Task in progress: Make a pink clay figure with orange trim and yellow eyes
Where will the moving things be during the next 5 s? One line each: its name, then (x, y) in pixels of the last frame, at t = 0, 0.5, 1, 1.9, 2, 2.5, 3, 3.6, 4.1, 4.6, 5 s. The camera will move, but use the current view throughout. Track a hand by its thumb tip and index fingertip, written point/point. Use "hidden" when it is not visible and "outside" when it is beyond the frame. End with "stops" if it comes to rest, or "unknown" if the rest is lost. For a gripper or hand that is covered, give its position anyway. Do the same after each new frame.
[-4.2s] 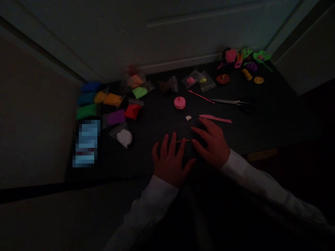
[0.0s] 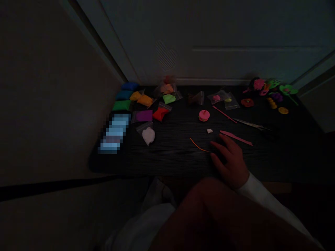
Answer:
thin orange clay strand: (199, 148) (199, 148) (199, 148) (201, 149) (201, 149) (197, 148) (198, 150) (199, 153) (198, 156) (197, 153) (197, 150)
right hand: (213, 155)/(212, 143) (213, 156)/(213, 144) (214, 156)/(212, 144) (214, 156)/(213, 142) (214, 156)/(212, 143) (203, 158)/(196, 140) (196, 162)/(189, 141) (195, 163)/(188, 143) (194, 167)/(188, 145) (194, 164)/(189, 143) (198, 161)/(194, 138)

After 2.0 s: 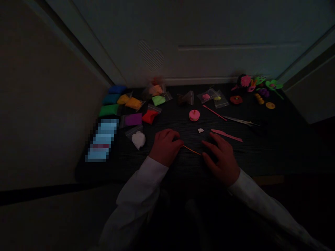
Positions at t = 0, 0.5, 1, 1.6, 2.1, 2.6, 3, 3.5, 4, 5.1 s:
thin orange clay strand: (192, 150) (189, 149) (189, 151) (190, 154) (189, 157) (189, 154) (188, 151) (190, 150) (187, 152) (193, 145)
left hand: (182, 145)/(183, 144) (166, 142)/(166, 140) (165, 140)/(164, 142) (166, 141)/(164, 143) stops
right hand: (205, 156)/(203, 142) (195, 159)/(187, 141) (188, 163)/(180, 142) (186, 164)/(180, 145) (186, 169)/(179, 146) (186, 166)/(181, 144) (190, 162)/(185, 139) (194, 171)/(188, 147) (194, 173)/(187, 149) (200, 169)/(195, 146)

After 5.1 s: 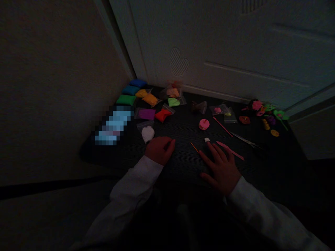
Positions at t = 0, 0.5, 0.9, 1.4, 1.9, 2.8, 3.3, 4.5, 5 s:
right hand: (200, 176)/(199, 153) (200, 177)/(198, 154) (201, 173)/(201, 151) (200, 169)/(198, 146) (196, 173)/(194, 149) (196, 170)/(194, 148) (195, 173)/(192, 150) (192, 168)/(189, 145) (188, 170)/(185, 147)

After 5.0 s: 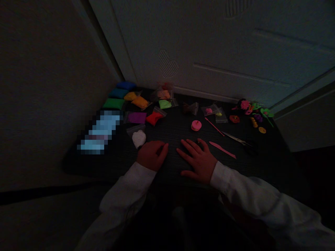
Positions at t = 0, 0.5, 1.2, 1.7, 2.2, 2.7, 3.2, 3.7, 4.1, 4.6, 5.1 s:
left hand: (168, 146)/(166, 146) (168, 146)/(166, 147) (168, 146)/(166, 147) (168, 146)/(166, 146) (170, 148)/(170, 145) (183, 149)/(184, 145) (180, 149)/(181, 146) (171, 140)/(174, 133) (170, 137)/(171, 134) stops
right hand: (183, 174)/(178, 150) (183, 172)/(180, 148) (183, 171)/(180, 147) (182, 173)/(179, 149) (204, 145)/(201, 135) (202, 143)/(201, 140) (202, 144)/(199, 138) (186, 158)/(183, 146) (182, 164)/(180, 148) (180, 168)/(178, 149) (182, 165)/(182, 145)

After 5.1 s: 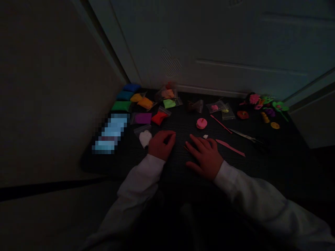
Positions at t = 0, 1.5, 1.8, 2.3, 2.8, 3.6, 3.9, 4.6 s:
thin orange clay strand: hidden (192, 160) (191, 159) (191, 155) (191, 155) (193, 153) (202, 132) (201, 126)
left hand: (175, 136)/(175, 133) (175, 136)/(175, 134) (175, 137)/(175, 134) (184, 149)/(187, 144) (184, 150)/(185, 147) (185, 149)/(186, 147) (195, 129)/(196, 127) (195, 122)/(196, 121)
right hand: (188, 163)/(187, 143) (187, 170)/(185, 149) (187, 169)/(186, 146) (194, 168)/(197, 161) (202, 160)/(200, 158) (204, 156)/(201, 153) (212, 131)/(209, 129) (210, 127)/(208, 125)

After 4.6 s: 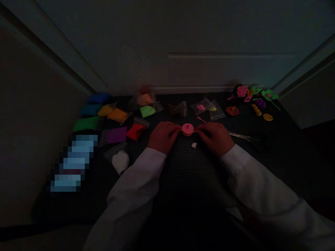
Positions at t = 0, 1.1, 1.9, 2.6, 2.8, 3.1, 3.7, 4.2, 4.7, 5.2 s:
thin orange clay strand: (187, 135) (188, 135) (188, 139) (181, 173) (181, 173) (179, 174) (180, 175) (177, 175) (174, 174) (173, 172)
left hand: (179, 130)/(181, 128) (179, 131)/(182, 128) (179, 136)/(181, 134) (171, 172)/(174, 168) (169, 171)/(172, 167) (166, 171)/(170, 166) (171, 187)/(176, 172) (164, 180)/(163, 163) (143, 174)/(147, 165) (165, 174)/(167, 161)
right hand: (198, 133)/(196, 130) (198, 131)/(195, 127) (199, 136)/(195, 133) (195, 175)/(190, 170) (194, 178)/(189, 172) (195, 181)/(186, 168) (193, 196)/(186, 168) (188, 196)/(181, 169) (180, 175)/(173, 165) (183, 174)/(183, 171)

